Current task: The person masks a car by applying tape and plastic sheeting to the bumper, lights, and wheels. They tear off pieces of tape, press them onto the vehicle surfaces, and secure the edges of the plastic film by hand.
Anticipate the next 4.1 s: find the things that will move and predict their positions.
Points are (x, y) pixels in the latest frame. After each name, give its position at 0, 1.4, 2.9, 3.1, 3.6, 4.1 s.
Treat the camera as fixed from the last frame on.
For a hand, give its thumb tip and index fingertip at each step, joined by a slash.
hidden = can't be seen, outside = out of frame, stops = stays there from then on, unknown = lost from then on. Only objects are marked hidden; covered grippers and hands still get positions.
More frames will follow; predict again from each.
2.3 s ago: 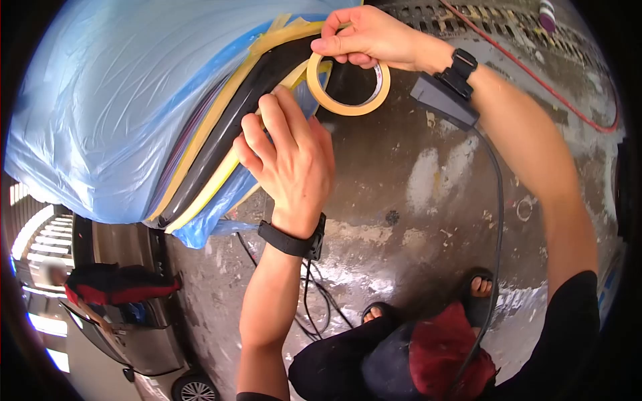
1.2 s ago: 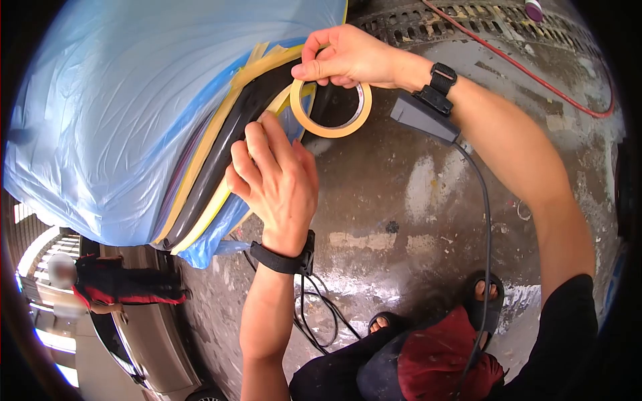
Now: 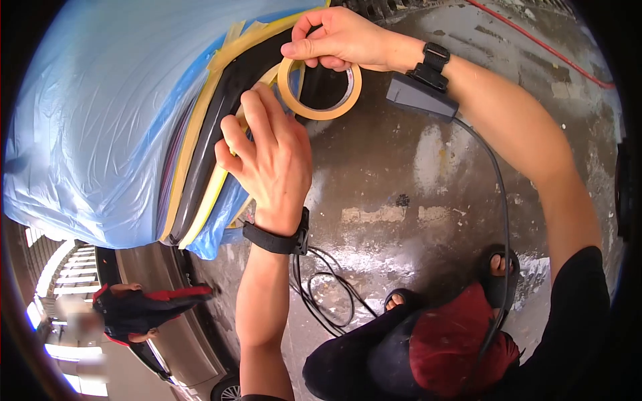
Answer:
roll of yellow masking tape: (320, 83) (343, 68) (361, 76) (376, 67) (385, 60) (351, 75)
left hand: (279, 123)/(260, 89) (302, 104)/(283, 69) (322, 93)/(305, 65) (329, 92)/(317, 66) (338, 86)/(334, 71) (310, 91)/(301, 74)
right hand: (284, 54)/(300, 53) (319, 41)/(328, 43) (335, 52)/(328, 51) (348, 41)/(343, 43) (359, 30)/(351, 30) (318, 58)/(315, 51)

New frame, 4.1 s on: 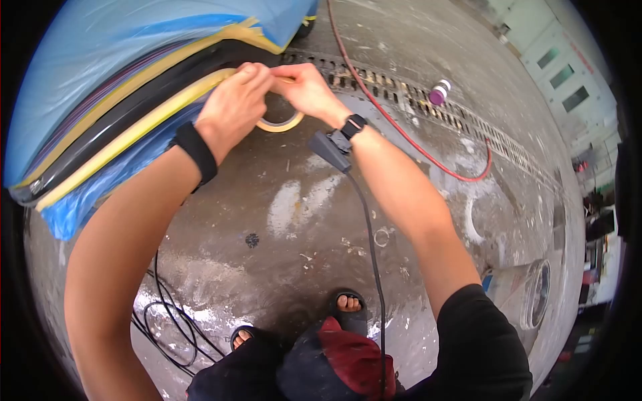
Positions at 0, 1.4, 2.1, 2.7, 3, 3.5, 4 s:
roll of yellow masking tape: (278, 108) (248, 279) (181, 297) (108, 298) (54, 261) (34, 251) (73, 241)
small blue plastic sheet: (125, 168) (109, 173) (108, 175) (103, 169) (101, 173) (101, 181) (163, 118)
left hand: (246, 103)/(246, 87) (46, 227)/(40, 212) (79, 240)/(57, 229) (37, 201)/(32, 210) (30, 206)/(32, 221) (26, 240)/(28, 231) (22, 203)/(24, 206)
right hand: (266, 83)/(264, 77) (236, 270)/(232, 263) (173, 295)/(169, 277) (103, 291)/(95, 273) (57, 265)/(51, 253) (37, 256)/(36, 246) (54, 225)/(60, 233)

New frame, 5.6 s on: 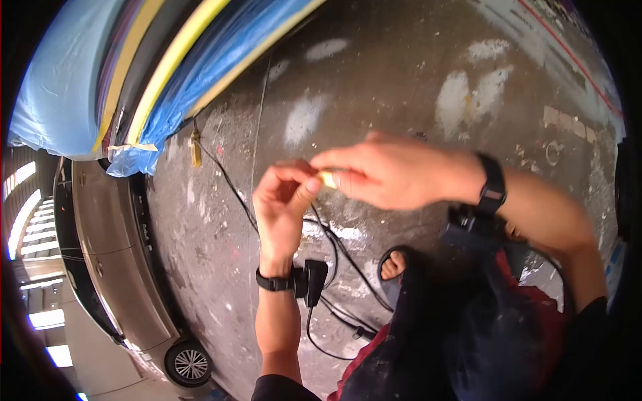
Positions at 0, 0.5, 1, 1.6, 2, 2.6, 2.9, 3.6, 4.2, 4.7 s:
roll of yellow masking tape: (346, 178) (388, 117) (461, 57) (426, 21) (412, 19) (402, 21) (397, 20) (391, 21) (374, 52) (375, 53)
left hand: (318, 183)/(309, 178) (228, 71)/(216, 74) outside outside outside outside outside outside outside outside
right hand: (339, 178)/(338, 180) (353, 125)/(339, 80) (455, 31)/(446, 3) outside outside outside outside outside (379, 17)/outside (384, 16)/outside

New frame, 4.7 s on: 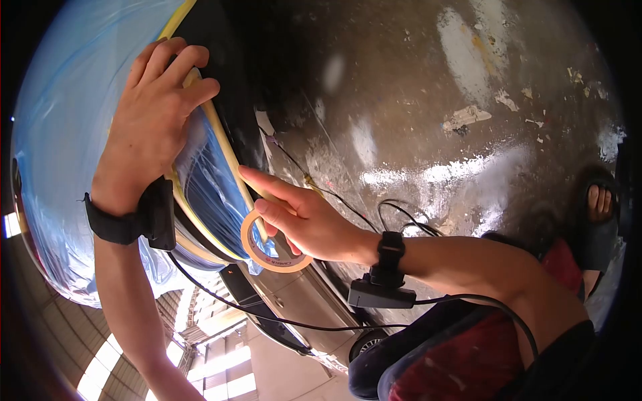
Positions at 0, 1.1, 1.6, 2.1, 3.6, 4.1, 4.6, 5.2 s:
roll of yellow masking tape: (277, 239) (293, 266) (444, 200) (269, 315) (269, 153) (270, 149) (270, 152) (244, 152)
left hand: (177, 105)/(202, 85) (236, 207)/(235, 189) (339, 334)/(344, 324) (296, 374)/(289, 368) (273, 243)/(275, 248) (271, 243)/(272, 246) (264, 247)/(268, 255) (264, 242)/(261, 236)
right hand: (259, 206)/(244, 168) (274, 231)/(272, 245) (420, 187)/(412, 184) (291, 330)/(267, 306) (244, 162)/(237, 163) (245, 159)/(240, 157) (242, 160)/(240, 158) (247, 154)/(242, 149)

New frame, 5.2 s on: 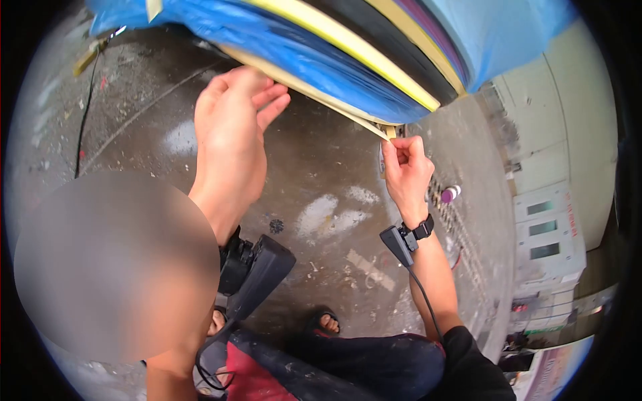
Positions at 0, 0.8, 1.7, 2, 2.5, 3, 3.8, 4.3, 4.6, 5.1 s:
roll of yellow masking tape: (392, 145) (410, 153) (406, 167) (407, 153) (398, 211) (300, 148) (322, 58) (329, 55) (383, 112) (366, 118)
left hand: (254, 72)/(264, 70) (321, 96)/(331, 91) (414, 131)/(418, 122) (412, 134)/(412, 131) (373, 104)/(379, 100) (279, 137)/(274, 106) outside (207, 12)/outside (216, 29)/outside (240, 49)/(293, 6)
right hand: (386, 142)/(396, 148) (404, 144)/(409, 153) (413, 144)/(409, 147) (433, 155)/(424, 148) (412, 207)/(402, 185) (282, 182)/(250, 60) (343, 10)/(318, 3) (350, 5)/(323, 6) (358, 37)/(353, 64) (419, 83)/(399, 83)

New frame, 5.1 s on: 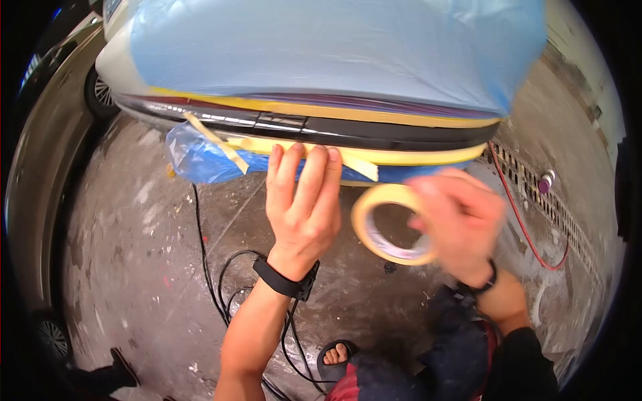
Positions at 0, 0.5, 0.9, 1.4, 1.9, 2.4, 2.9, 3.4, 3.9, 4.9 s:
roll of yellow masking tape: (396, 225) (491, 235) (516, 207) (505, 215) (496, 218) (501, 200) (498, 209) (497, 205) (486, 181) (480, 175)
short piece of yellow masking tape: hidden hidden hidden hidden (497, 218) (497, 210) (498, 206) (497, 208) (488, 163) (483, 153)
left hand: (316, 187)/(333, 151) (265, 160)/(259, 139) (513, 243)/(505, 215) (501, 224)/(502, 218) (497, 216)/(498, 210) (498, 201)/(493, 204) (500, 198)/(496, 202) (498, 198)/(493, 202) (499, 167)/(501, 151) (479, 168)/(486, 151)
right hand: (426, 184)/(415, 188) (505, 217)/(496, 214) (515, 229)/(521, 203) (508, 226)/(506, 208) (497, 223)/(496, 219) (493, 229)/(507, 184) (494, 222)/(505, 207) (496, 220)/(504, 211) (488, 175)/(485, 177) (484, 159)/(479, 160)

